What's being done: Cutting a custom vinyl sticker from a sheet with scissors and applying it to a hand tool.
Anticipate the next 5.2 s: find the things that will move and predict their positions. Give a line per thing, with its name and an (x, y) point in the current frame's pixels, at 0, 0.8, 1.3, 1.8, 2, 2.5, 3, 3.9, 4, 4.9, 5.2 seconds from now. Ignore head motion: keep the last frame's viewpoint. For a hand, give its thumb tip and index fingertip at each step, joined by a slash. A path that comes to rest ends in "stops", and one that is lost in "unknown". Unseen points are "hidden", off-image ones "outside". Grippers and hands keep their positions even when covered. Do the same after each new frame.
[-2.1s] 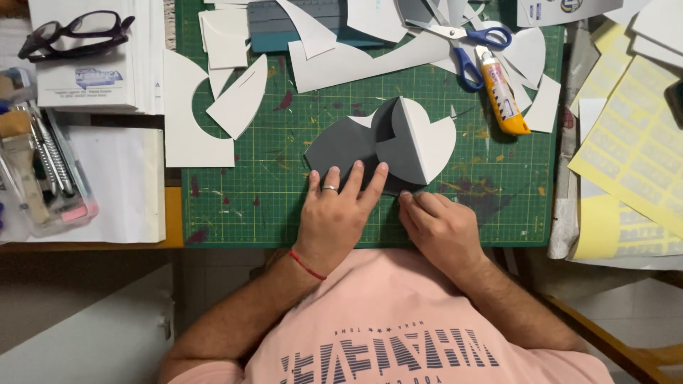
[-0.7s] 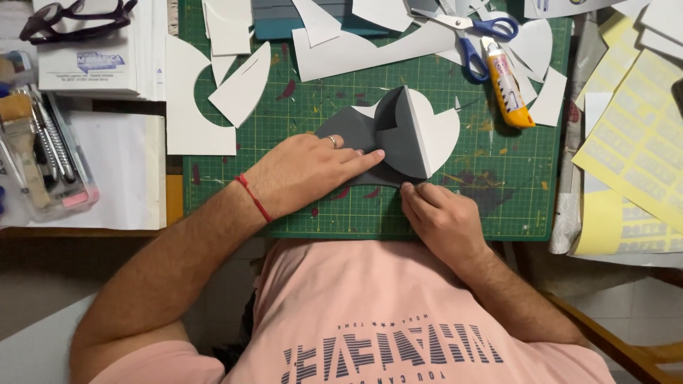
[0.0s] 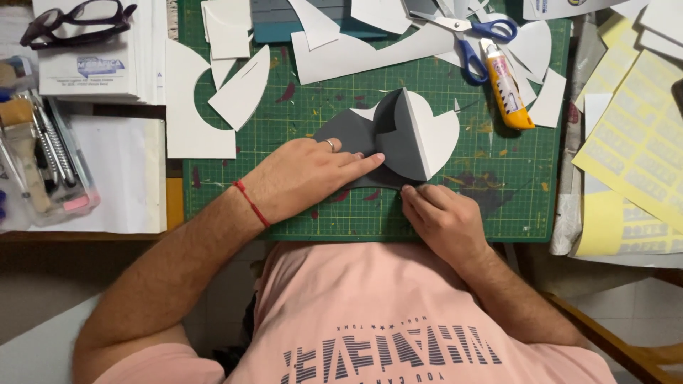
left hand: (352, 165)/(380, 157) (347, 165)/(376, 156) (322, 177)/(378, 155) (351, 188)/(387, 147) (351, 189)/(388, 147) (355, 182)/(391, 152) (351, 174)/(392, 156) (366, 186)/(395, 164) (365, 184)/(395, 163) (365, 181)/(403, 160) (364, 181)/(403, 162)
right hand: (405, 194)/(413, 198) (406, 195)/(409, 191) (403, 194)/(407, 190) (404, 193)/(407, 192) (404, 192)/(409, 193) (405, 193)/(409, 192) (407, 194)/(411, 193) (406, 195)/(410, 193) (407, 197)/(410, 196) (396, 213)/(407, 186) (399, 215)/(406, 185)

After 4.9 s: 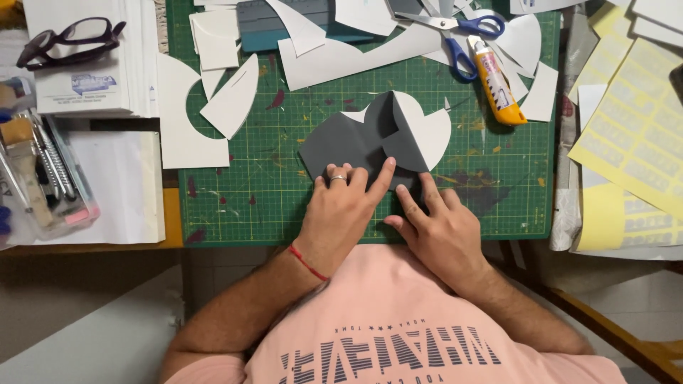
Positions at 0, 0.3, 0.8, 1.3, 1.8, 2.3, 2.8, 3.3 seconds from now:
left hand: (355, 184)/(391, 162) (355, 184)/(392, 163) (353, 181)/(399, 162) (351, 192)/(392, 174) (359, 200)/(370, 179) (364, 195)/(380, 176) (363, 198)/(385, 174) (358, 198)/(389, 173)
right hand: (388, 215)/(398, 187) (391, 217)/(397, 186) (385, 233)/(418, 213) (386, 225)/(419, 215) (387, 184)/(415, 179) (377, 147)/(403, 140) (394, 187)/(400, 156) (429, 142)/(445, 113)

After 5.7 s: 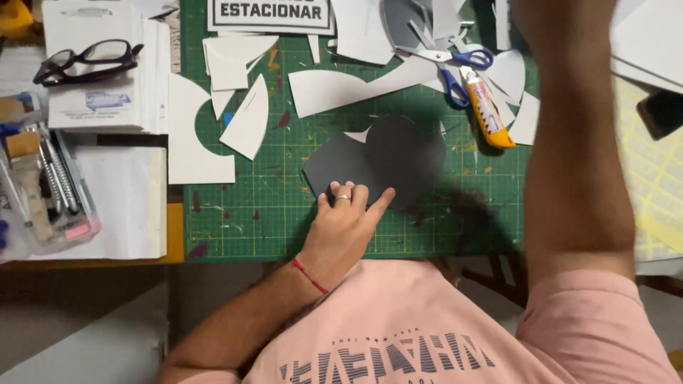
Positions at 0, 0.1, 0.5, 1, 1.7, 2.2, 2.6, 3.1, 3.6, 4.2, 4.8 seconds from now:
dark grey vinyl on curved white cutout: (376, 164) (376, 164) (376, 164) (377, 164) (376, 162) (378, 164) (379, 163) (377, 163) (376, 163) (378, 172) (388, 148)
grey and teal squeegee: hidden (511, 55) (449, 184) (480, 175) (442, 157) (456, 142) (487, 140) (464, 184) (444, 204) (525, 178) (433, 220)
left hand: (361, 209)/(390, 191) (364, 213)/(392, 190) (370, 215)/(391, 192) (370, 214)/(391, 192) (372, 216)/(391, 192) (371, 215)/(391, 192) (367, 211)/(389, 192) (353, 207)/(371, 186) (360, 203)/(371, 187) (338, 214)/(347, 136) (343, 107)/(352, 92)

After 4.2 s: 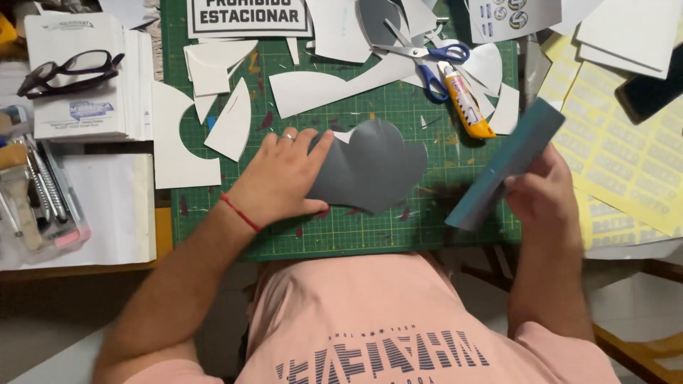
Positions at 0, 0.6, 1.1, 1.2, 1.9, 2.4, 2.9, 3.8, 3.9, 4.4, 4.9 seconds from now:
dark grey vinyl on curved white cutout: (361, 166) (370, 143) (373, 140) (376, 151) (387, 186) (384, 181) (379, 176) (370, 159) (369, 156) (362, 150) (364, 152)
grey and teal squeegee: (505, 164) (412, 209) (401, 203) (395, 204) (403, 203) (387, 200) (378, 196) (374, 177) (373, 175) (370, 167) (370, 166)
white backing paper: hidden hidden hidden hidden (408, 184) (413, 208) (402, 201) (384, 166) (381, 161) (369, 144) (370, 145)
left hand: (325, 210)/(329, 132) (323, 103)/(331, 89) (369, 150)/(342, 125) (365, 153)/(360, 120) (378, 216)/(388, 189) (373, 187)/(357, 126) (360, 151)/(359, 130) (352, 130)/(348, 111) (352, 130)/(347, 111) (344, 174)/(332, 145) (393, 252)/(382, 207)
right hand: (510, 181)/(511, 143) (412, 228)/(389, 222) (402, 229)/(381, 214) (395, 229)/(375, 216) (378, 221)/(381, 224) (380, 207)/(383, 209) (404, 199)/(406, 202) (378, 186)/(381, 191) (377, 185)/(381, 191) (362, 183)/(366, 184) (368, 180)/(370, 184)

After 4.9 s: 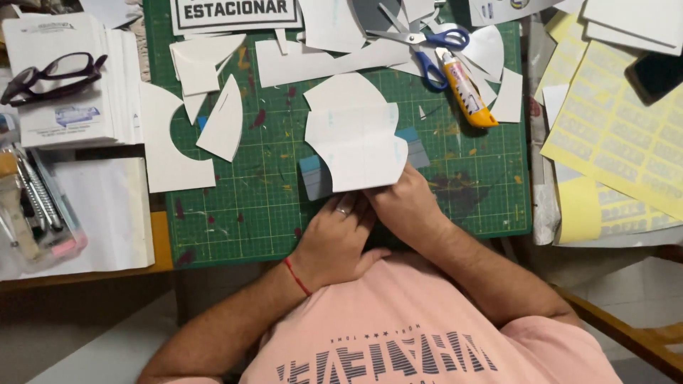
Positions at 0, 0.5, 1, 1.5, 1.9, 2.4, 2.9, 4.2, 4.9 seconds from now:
dark grey vinyl on curved white cutout: (356, 149) (352, 149) (348, 175) (367, 176) (376, 182) (367, 164) (358, 173) (348, 182) (349, 176)
grey and teal squeegee: (364, 163) (362, 152) (359, 146) (395, 109) (498, 173) (412, 196) (400, 181) (373, 144) (360, 122)
white backing paper: (357, 147) (345, 122) (338, 109) (338, 126) (338, 126) (340, 114) (339, 123) (324, 105) (303, 70)
left hand: (391, 252)/(377, 206) (390, 253)/(378, 202) (388, 252)/(379, 203) (387, 250)/(386, 221) (382, 224)/(372, 189) (335, 209)/(345, 148) (389, 254)/(384, 220) (383, 264)/(394, 213) (382, 263)/(394, 212)
right hand: (362, 178)/(365, 182) (363, 166)/(357, 166) (356, 155)/(343, 145) (420, 109)/(411, 97) (486, 168)/(499, 159) (409, 212)/(379, 191) (386, 206)/(365, 183) (363, 164)/(344, 151) (352, 141)/(330, 123)

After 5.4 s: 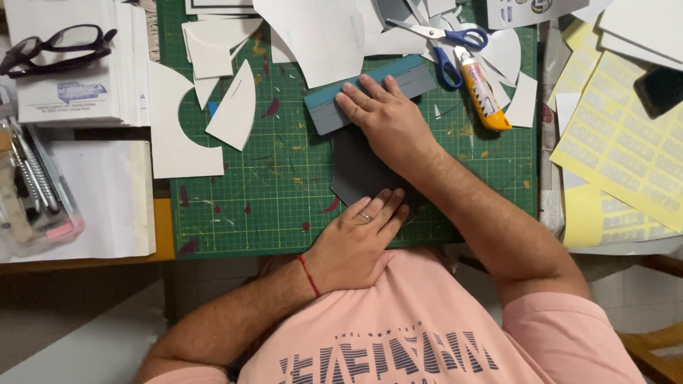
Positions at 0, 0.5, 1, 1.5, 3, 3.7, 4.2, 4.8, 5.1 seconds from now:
dark grey vinyl on curved white cutout: (368, 162) (370, 159) (361, 158) (365, 161) (327, 83) (359, 35) (363, 33) (379, 29) (367, 28)
grey and teal squeegee: (369, 94) (467, 18) (381, 149) (362, 77) (456, 34) stops
white backing paper: (318, 32) outside stops
left hand: (391, 258)/(408, 208) (395, 248)/(400, 217) (394, 251)/(391, 222) (395, 250)/(390, 227) (243, 8)/(248, 5) (334, 90)/(274, 1) (328, 98)/(289, 16) (316, 87)/(301, 36) (298, 69)/(277, 18)
right hand: (359, 114)/(337, 94) outside (363, 164)/(361, 147) (340, 84)/(340, 69) (423, 138)/(391, 117) (428, 90)/(408, 73) (423, 90)/(409, 72) (418, 90)/(415, 76) (410, 98)/(410, 81)

